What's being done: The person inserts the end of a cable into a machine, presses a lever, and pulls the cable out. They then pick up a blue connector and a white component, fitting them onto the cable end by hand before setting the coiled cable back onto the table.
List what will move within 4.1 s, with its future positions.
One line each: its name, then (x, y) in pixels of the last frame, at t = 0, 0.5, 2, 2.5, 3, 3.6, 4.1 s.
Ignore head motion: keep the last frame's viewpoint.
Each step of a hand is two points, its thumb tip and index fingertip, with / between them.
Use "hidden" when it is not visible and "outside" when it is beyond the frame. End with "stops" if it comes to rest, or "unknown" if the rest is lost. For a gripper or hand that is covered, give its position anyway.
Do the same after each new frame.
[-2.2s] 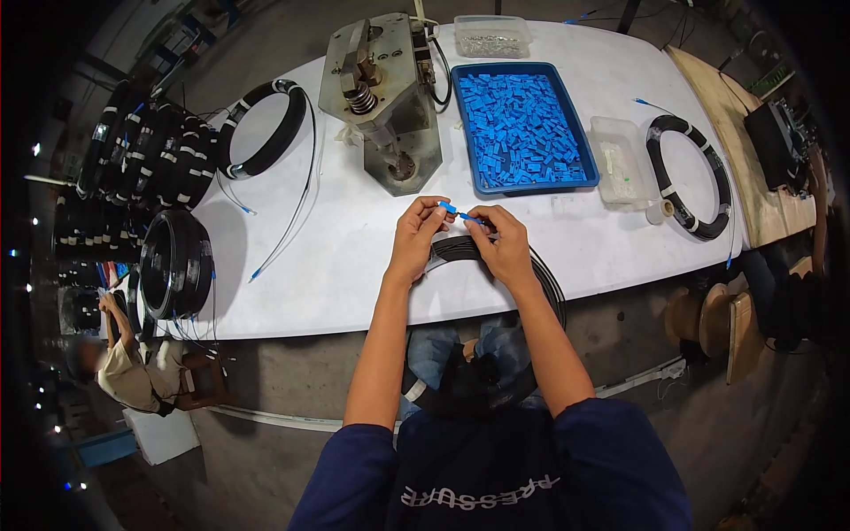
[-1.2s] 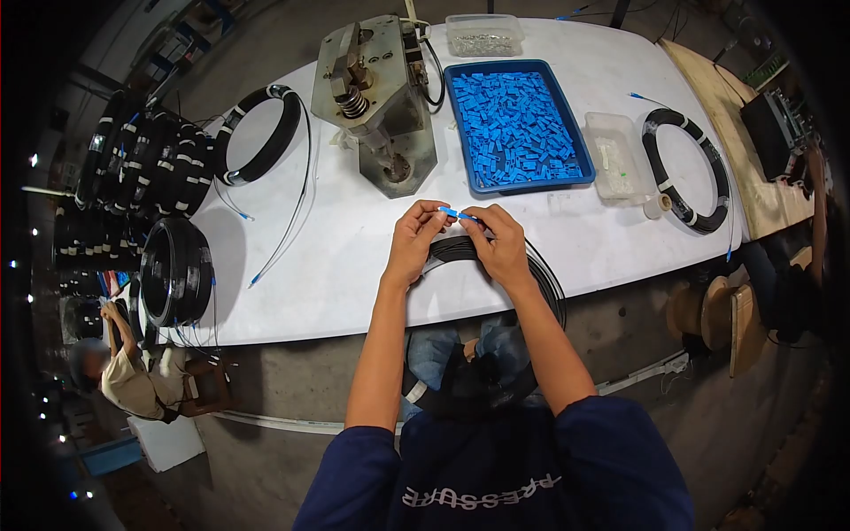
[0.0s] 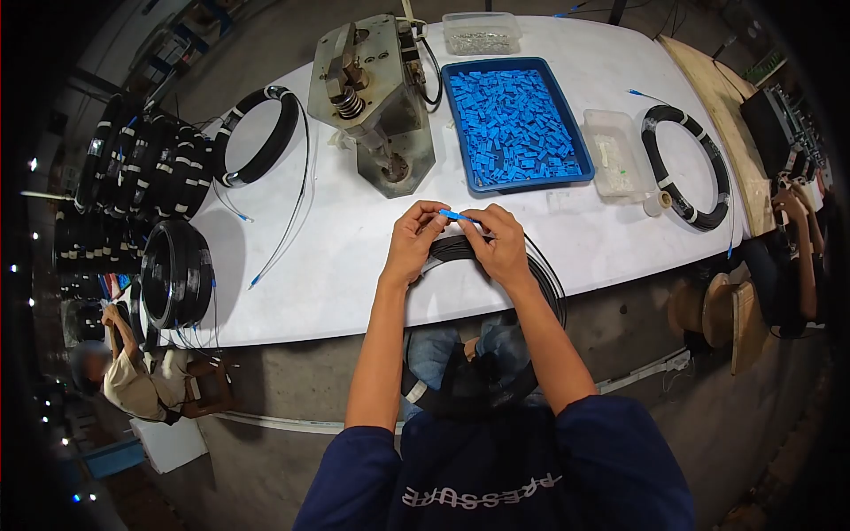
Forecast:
coiled black cable with tape bands: (470, 325) (470, 325) (470, 324) (470, 323) (473, 322) (530, 284) (574, 251)
blue connector housing: (449, 214) (449, 214) (453, 217) (453, 219) (456, 217) (566, 197) (618, 192)
left hand: (446, 216)/(447, 209) (446, 216)/(448, 210) (450, 220)/(450, 212) (450, 222)/(451, 215) (453, 220)/(454, 213) (564, 208)/(562, 191) (620, 197)/(623, 182)
right hand: (463, 224)/(466, 218) (461, 227)/(465, 216) (465, 227)/(467, 219) (466, 227)/(467, 216) (469, 226)/(472, 217) (572, 206)/(576, 203) (614, 205)/(619, 200)

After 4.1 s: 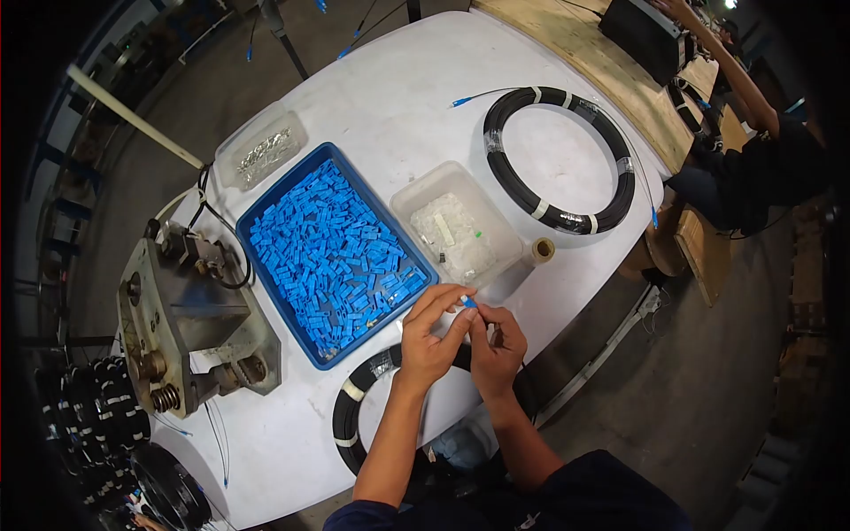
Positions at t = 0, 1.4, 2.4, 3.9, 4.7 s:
coiled black cable with tape bands: (433, 419) (431, 395) (402, 468) (379, 481) (381, 477)
blue connector housing: (467, 303) (464, 283) (396, 377) (325, 404) (327, 403)
small white dust cap: hidden hidden (409, 369) (325, 407) (323, 406)
left hand: (471, 313)/(468, 291) (461, 294)/(460, 277) (398, 386)/(397, 377) (324, 414)/(323, 400) (325, 412)/(322, 398)
right hand: (471, 316)/(474, 307) (467, 252)/(469, 251) (413, 363)/(402, 351) (330, 405)/(326, 399) (331, 405)/(325, 398)

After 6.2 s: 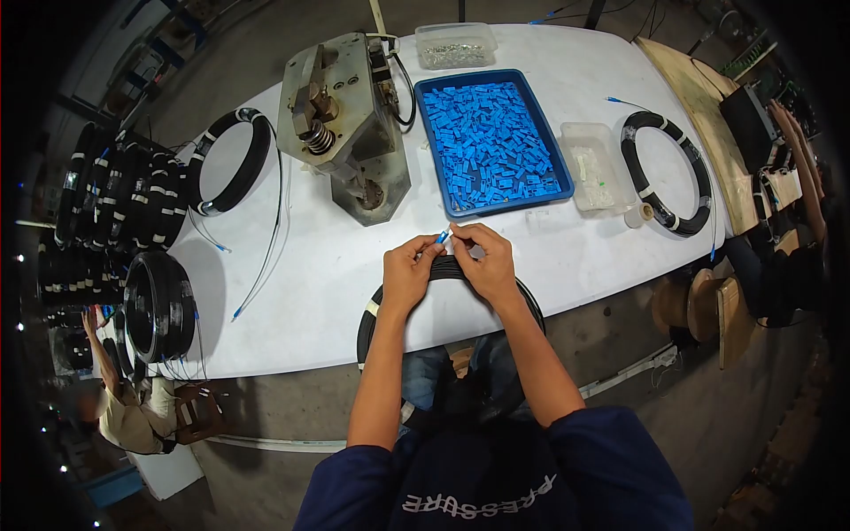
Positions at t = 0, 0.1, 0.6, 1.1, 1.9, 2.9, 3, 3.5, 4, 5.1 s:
coiled black cable with tape bands: (452, 342) (451, 342) (451, 342) (451, 341) (457, 347) (417, 341) (403, 340) (376, 289) (400, 291) (408, 289)
blue connector housing: (442, 238) (441, 237) (443, 239) (443, 239) (400, 236) (409, 229) (411, 219) (429, 155) (413, 157) hidden
left hand: (437, 247)/(439, 239) (437, 247)/(439, 239) (437, 247)/(439, 240) (438, 248)/(439, 240) (404, 239)/(409, 227) (351, 342)/(325, 306) (333, 342)/(303, 300) (324, 301)/(287, 249) (390, 377)/(333, 350) (350, 330)/(331, 290)
right hand: (457, 240)/(453, 227) (458, 240)/(454, 228) (458, 242)/(454, 232) (455, 243)/(453, 233) (425, 282)/(438, 243) (437, 279)/(450, 232) (441, 261)/(455, 216) (446, 197)/(459, 161) (408, 198)/(406, 153) (497, 224)/(510, 189)

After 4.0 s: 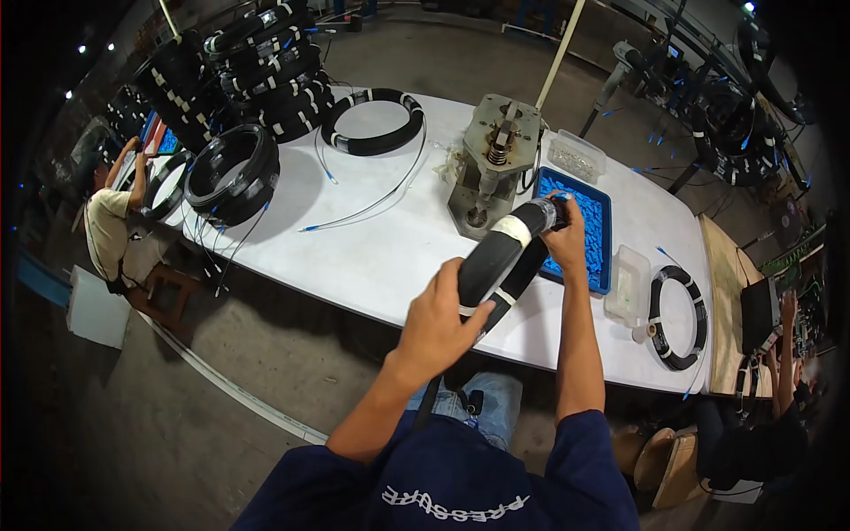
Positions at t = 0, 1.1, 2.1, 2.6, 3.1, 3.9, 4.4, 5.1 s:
coiled black cable with tape bands: (507, 265) (511, 268) (494, 268) (472, 262) (456, 284) (445, 320) (452, 312) (437, 311)
blue connector housing: (564, 196) hidden (570, 244) (533, 210) (493, 208) (483, 253) (513, 237) (513, 244)
left hand: (489, 303)/(463, 265) (473, 264)/(472, 236) (437, 259)/(426, 234) (424, 237)/(402, 225) (381, 230)/(389, 239) (398, 251)/(402, 240) (428, 244)/(424, 247) (413, 224)/(423, 231)
right hand: (529, 223)/(544, 198) (573, 266)/(590, 248) (559, 266)/(573, 254) (537, 244)/(546, 229) (508, 248)/(514, 235) (490, 286)/(499, 266) (492, 261)/(514, 241) (482, 258)/(482, 261)

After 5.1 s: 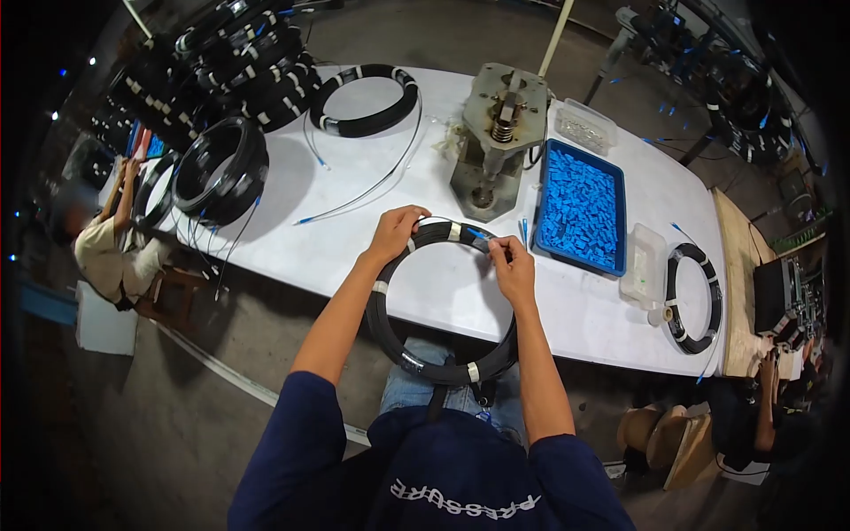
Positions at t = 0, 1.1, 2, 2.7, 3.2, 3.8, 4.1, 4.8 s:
left hand: (413, 210)/(424, 216) (462, 238)/(462, 231) (464, 182)/(452, 196) stops
right hand: (489, 244)/(489, 246) (501, 249)/(495, 245) (497, 199)/(492, 204) stops

